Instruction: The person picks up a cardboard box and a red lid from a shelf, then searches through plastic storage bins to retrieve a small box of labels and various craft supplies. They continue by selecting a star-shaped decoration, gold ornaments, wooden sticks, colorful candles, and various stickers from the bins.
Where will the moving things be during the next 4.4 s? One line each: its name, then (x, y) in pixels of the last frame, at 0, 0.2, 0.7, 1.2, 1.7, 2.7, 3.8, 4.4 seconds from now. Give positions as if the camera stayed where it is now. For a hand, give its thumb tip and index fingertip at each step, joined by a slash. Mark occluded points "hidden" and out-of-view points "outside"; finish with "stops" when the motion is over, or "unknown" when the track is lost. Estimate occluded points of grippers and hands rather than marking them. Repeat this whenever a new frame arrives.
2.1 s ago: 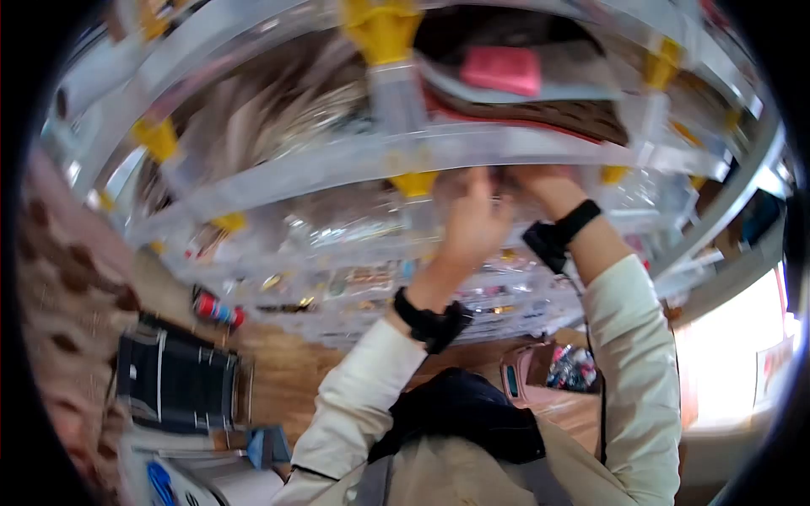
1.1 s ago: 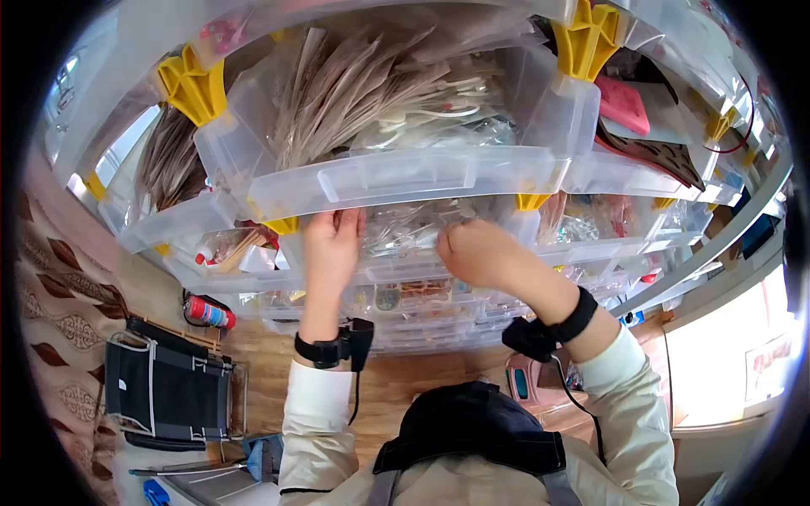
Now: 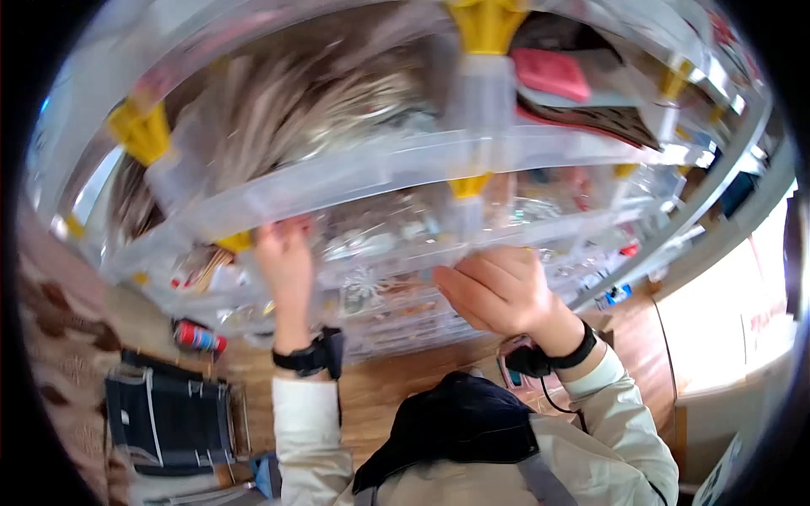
white snowflake cake topper: (363, 288) (574, 186) hidden hidden hidden hidden hidden hidden
small clear plastic bag: (342, 224) (352, 220) (336, 222) (337, 221) (336, 237) (329, 347) (348, 383) (348, 362)
left hand: (289, 211)/(289, 203) (293, 210)/(292, 199) (280, 215)/(275, 204) (284, 212)/(287, 206) (277, 245)/(280, 240) (318, 370)/(319, 363) (326, 376)/(336, 374) (330, 366)/(326, 347)
right hand: (460, 268)/(452, 262) (593, 230)/(596, 218) (517, 154)/(519, 143) (508, 159)/(509, 148) (532, 202)/(530, 173) (389, 237)/(378, 215) (536, 174)/(536, 165) (587, 220)/(586, 229)

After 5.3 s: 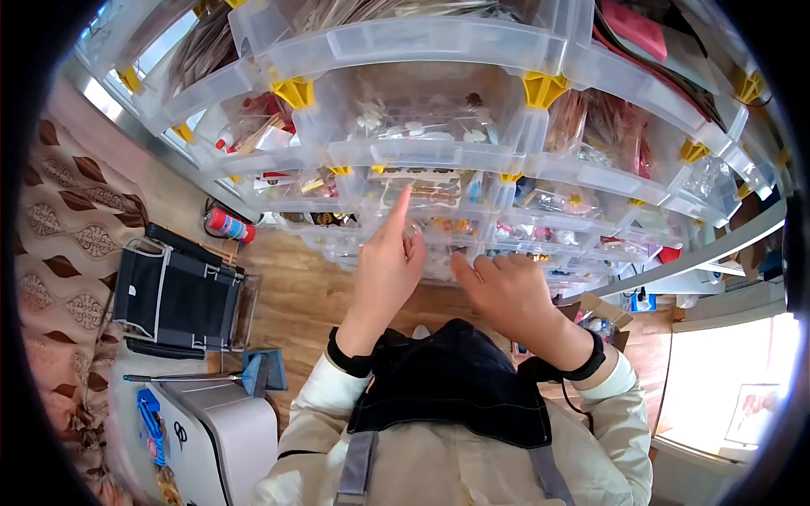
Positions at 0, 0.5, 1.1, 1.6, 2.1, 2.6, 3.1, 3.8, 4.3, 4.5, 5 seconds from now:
small clear plastic bag: (428, 253) (442, 253) (436, 261) (440, 265) (474, 293) (674, 224) hidden hidden hidden hidden hidden
left hand: (419, 235)/(404, 186) (430, 234)/(426, 195) (426, 239)/(431, 215) (441, 248)/(442, 218) (464, 289)/(464, 270) (459, 242)/(455, 213) (386, 273)/(394, 268) (359, 249)/(365, 242) (316, 154)/(319, 135) (331, 153)/(337, 137) (334, 161)/(341, 141)
right hand: (476, 278)/(466, 259) (462, 260)/(472, 247) (451, 285)/(447, 233) (466, 258)/(456, 231) (511, 297)/(505, 268) (672, 248)/(688, 212) (611, 137)/(613, 117) (592, 119)/(595, 113) (604, 140)/(616, 130) (553, 174)/(543, 141) (463, 117)/(456, 102)

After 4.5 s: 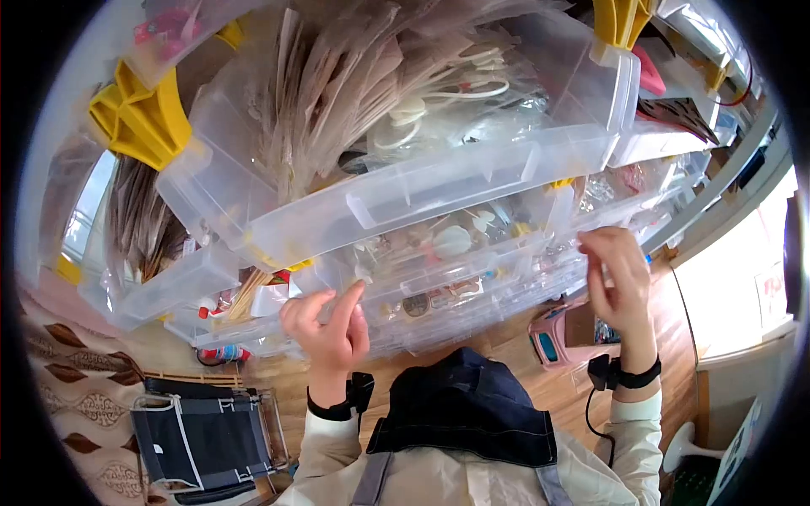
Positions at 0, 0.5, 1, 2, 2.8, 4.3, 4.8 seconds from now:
bunch of white cake toppers: hidden hidden hidden hidden (514, 253) hidden (593, 192)
right hand: (596, 257)/(588, 235) (465, 203)/(450, 185) (373, 196)/(362, 175) (374, 218)/(369, 203) (498, 231)/(478, 206) (627, 156)/(622, 150) (619, 211)/(615, 193)

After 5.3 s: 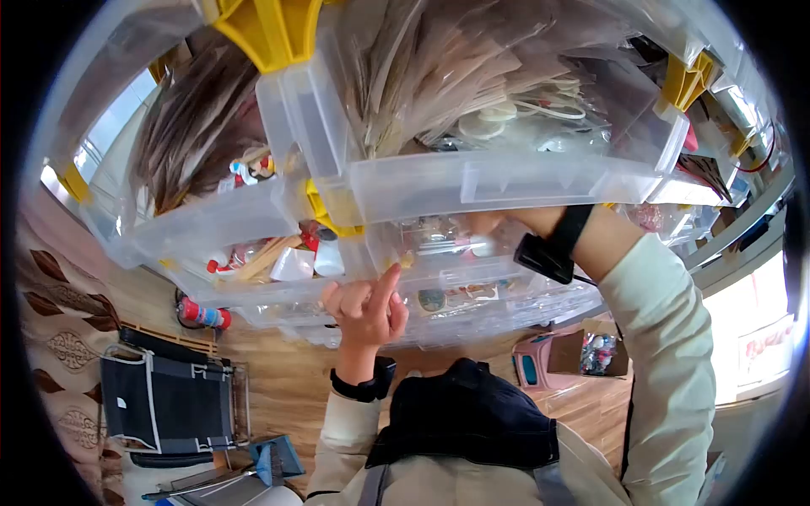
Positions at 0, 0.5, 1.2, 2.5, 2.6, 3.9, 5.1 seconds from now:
small white mini light: hidden hidden hidden (444, 213) (445, 223) (380, 283) (384, 281)
left hand: (392, 292)/(395, 267) (396, 292)/(397, 267) (395, 293)/(396, 268) (396, 291)/(398, 266) (394, 293)/(394, 268) (378, 278)/(375, 271) (381, 275)/(377, 272)
right hand: (472, 211)/(460, 201) (468, 200)/(457, 188) (420, 187)/(415, 171) (453, 192)/(431, 203) (458, 226)/(443, 223) (503, 204)/(496, 181) (440, 218)/(438, 197)

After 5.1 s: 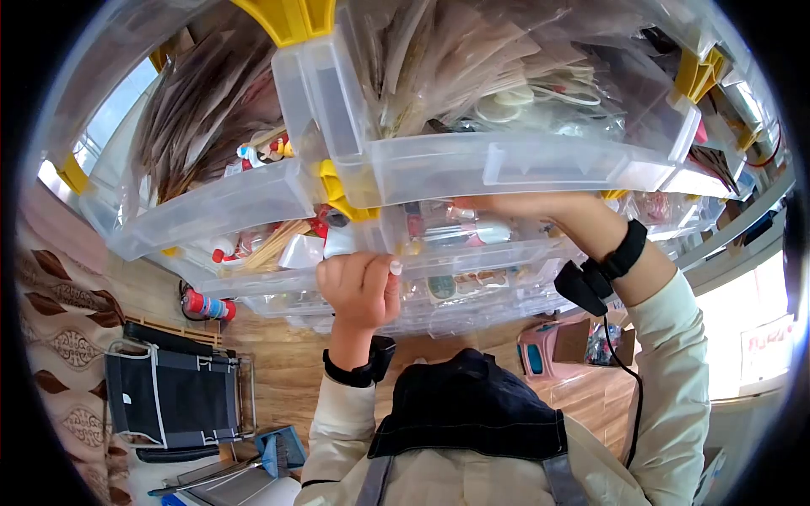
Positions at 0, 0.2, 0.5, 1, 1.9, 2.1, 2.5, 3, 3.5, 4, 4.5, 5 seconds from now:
small shiny clear packet: hidden hidden hidden hidden hidden hidden (461, 225) (644, 210) hidden hidden hidden hidden
right hand: (453, 203)/(449, 183) (458, 215)/(450, 204) (462, 176)/(461, 171) (473, 175)/(478, 167) (395, 237)/(405, 232) (394, 242)/(403, 233) (447, 216)/(443, 209) (648, 225)/(649, 181) (634, 192)/(632, 185) (625, 274)/(628, 269) (503, 172)/(499, 165) (523, 200)/(525, 189)

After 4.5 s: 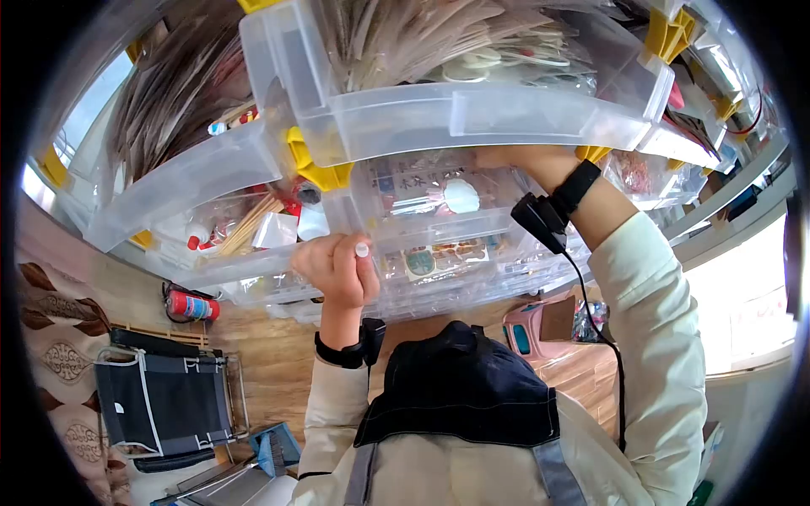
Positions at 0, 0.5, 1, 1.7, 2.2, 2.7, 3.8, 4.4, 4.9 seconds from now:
small white mini light: (362, 250) (363, 254) (358, 250) (360, 252) (357, 251) (362, 242) (362, 276) (351, 279) (345, 299)
empty clear cellophane wrapper: hidden hidden hidden hidden hidden hidden (479, 189) (506, 274) (525, 310)
left hand: (359, 242)/(360, 239) (358, 245)/(361, 242) (358, 247)/(359, 245) (360, 244)/(361, 241) (357, 244)/(357, 238) (362, 243)/(361, 235) (365, 272)/(380, 263) (345, 286)/(361, 261) (349, 312)/(349, 293)
right hand: (477, 145)/(473, 138) (498, 168)/(500, 159) (506, 176)/(518, 145) unknown

